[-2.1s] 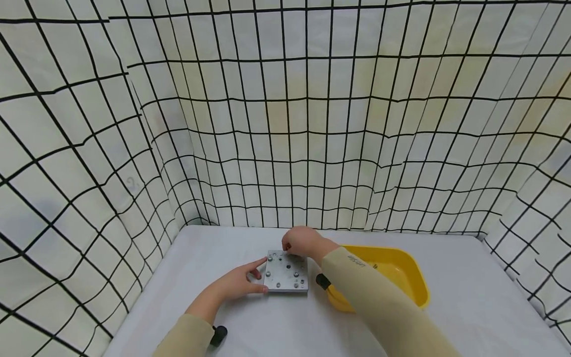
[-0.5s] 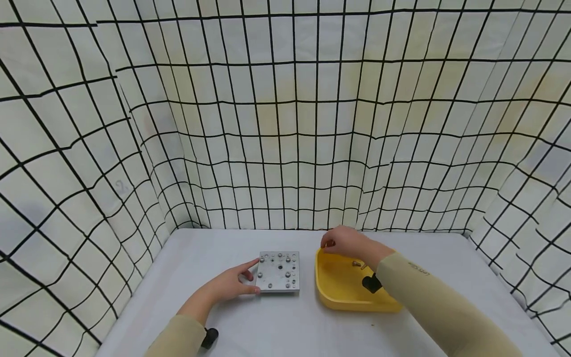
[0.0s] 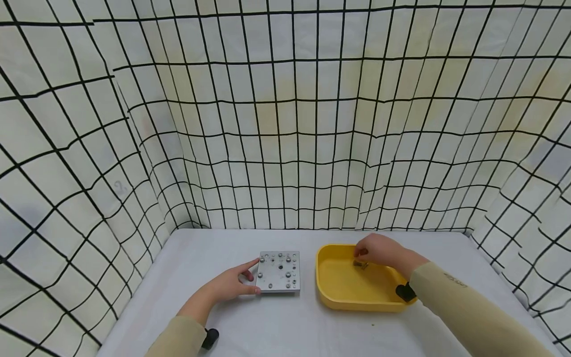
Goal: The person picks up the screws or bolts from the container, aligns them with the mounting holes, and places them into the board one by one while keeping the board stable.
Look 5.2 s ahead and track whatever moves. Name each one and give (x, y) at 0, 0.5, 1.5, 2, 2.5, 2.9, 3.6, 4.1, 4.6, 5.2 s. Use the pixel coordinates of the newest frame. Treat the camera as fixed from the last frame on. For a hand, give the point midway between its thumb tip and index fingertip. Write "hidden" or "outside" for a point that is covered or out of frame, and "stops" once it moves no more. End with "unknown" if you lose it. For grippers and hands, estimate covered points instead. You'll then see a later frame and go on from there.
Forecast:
tiny silver screw: (364, 266) hidden hidden (363, 264) (355, 258) (336, 253) (288, 252) (275, 256) (272, 256) (270, 256)
right hand: (344, 259) (353, 263) (358, 267) (352, 263) (344, 257) (324, 252) (278, 252) (266, 257) (263, 256) (261, 259)

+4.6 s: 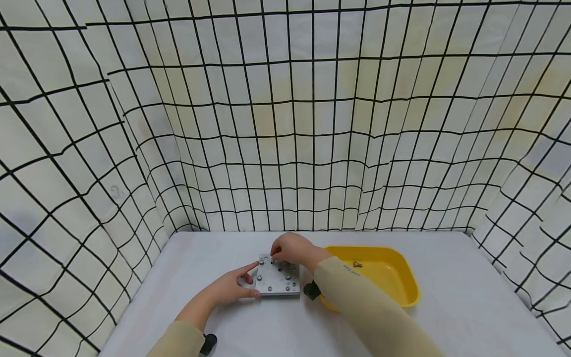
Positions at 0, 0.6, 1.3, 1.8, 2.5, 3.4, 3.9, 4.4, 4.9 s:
right hand: (262, 258) (260, 261) (259, 260) (258, 262) (278, 249) (343, 257) (344, 263) (346, 266) (348, 265)

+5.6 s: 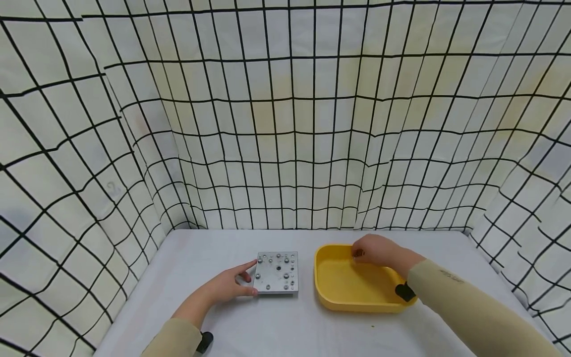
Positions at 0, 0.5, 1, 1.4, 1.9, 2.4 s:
larger silver bolt: (355, 255) (350, 252) (318, 248) (286, 255) (278, 262) (278, 266)
right hand: (342, 259) (337, 251) (306, 249) (275, 254) (266, 261) (267, 265)

